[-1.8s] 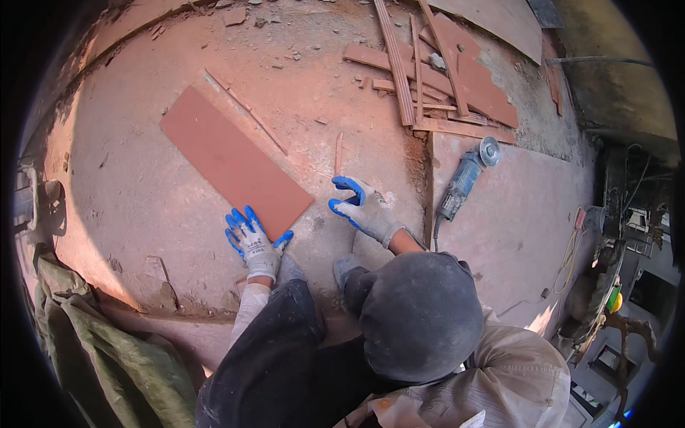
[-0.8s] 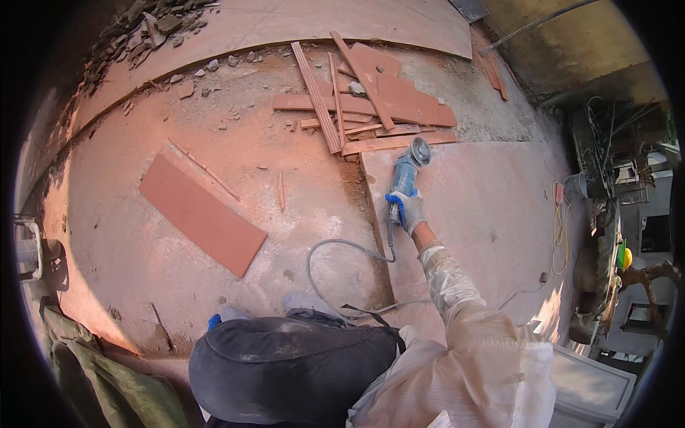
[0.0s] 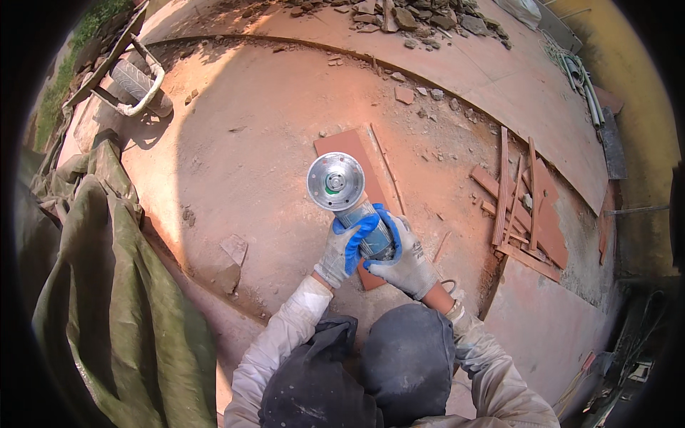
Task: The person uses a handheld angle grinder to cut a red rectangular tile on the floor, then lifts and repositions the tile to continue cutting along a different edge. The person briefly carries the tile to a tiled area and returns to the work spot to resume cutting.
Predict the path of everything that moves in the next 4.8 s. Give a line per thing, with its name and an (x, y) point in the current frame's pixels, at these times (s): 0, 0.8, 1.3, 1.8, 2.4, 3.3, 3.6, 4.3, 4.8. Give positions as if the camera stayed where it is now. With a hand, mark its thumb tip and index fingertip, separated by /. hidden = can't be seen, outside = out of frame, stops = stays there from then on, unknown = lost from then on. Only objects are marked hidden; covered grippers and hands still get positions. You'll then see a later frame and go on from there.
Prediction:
blue angle grinder: (358, 216) (384, 216) (348, 213) (350, 176) (326, 170) (327, 190) (326, 193) (322, 196) (329, 197)
left hand: (373, 224)/(374, 203) (392, 225)/(386, 208) (328, 200)/(363, 192) (347, 162)/(372, 174) (342, 184)/(344, 175) (339, 208)/(333, 202) (335, 217)/(338, 206) (312, 201)/(324, 202) (315, 201)/(334, 205)
right hand: (368, 264)/(380, 213) (391, 296)/(409, 251) (382, 306)/(387, 261) (375, 260)/(372, 216) (358, 247)/(339, 220) (352, 270)/(326, 254) (349, 272)/(327, 257) (345, 271)/(330, 239) (340, 276)/(329, 244)

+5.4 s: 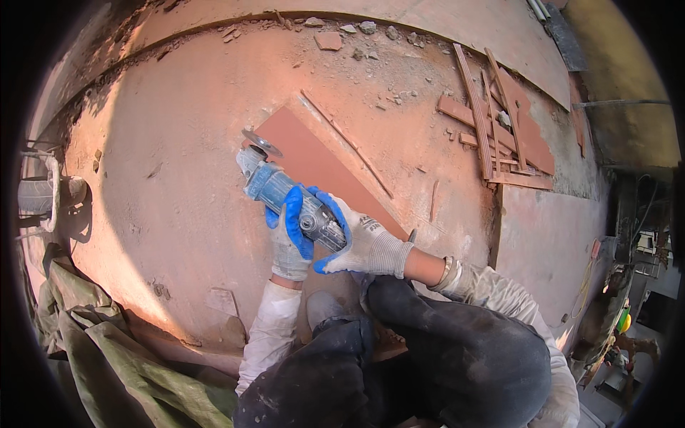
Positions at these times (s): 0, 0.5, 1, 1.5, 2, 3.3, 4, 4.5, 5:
blue angle grinder: (287, 198) (270, 149) (288, 148) stops
left hand: (297, 198)/(294, 182) (271, 137)/(270, 132) (289, 134)/(285, 128) (289, 133)/(286, 131) (287, 132)/(287, 132) (286, 135)/(285, 135) stops
right hand: (319, 268)/(318, 196) (299, 196)/(306, 153) (310, 192)/(317, 157) (312, 190)/(319, 155) (312, 188)/(317, 153) (309, 188)/(315, 154) (308, 188)/(316, 156) stops

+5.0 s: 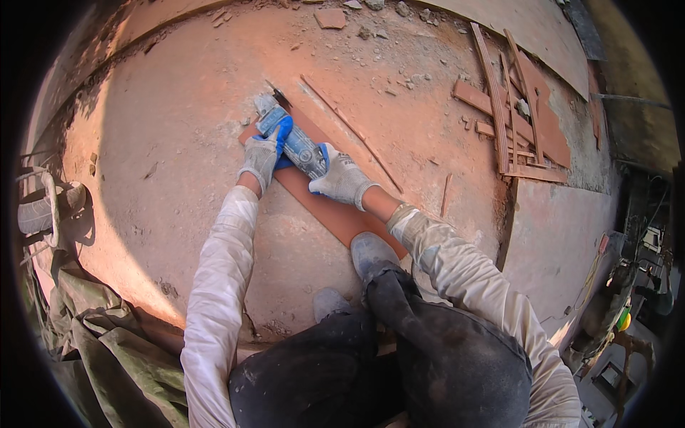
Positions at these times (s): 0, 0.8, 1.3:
left hand: (285, 125)/(284, 125) (288, 127)/(283, 129) (291, 125)/(289, 140)

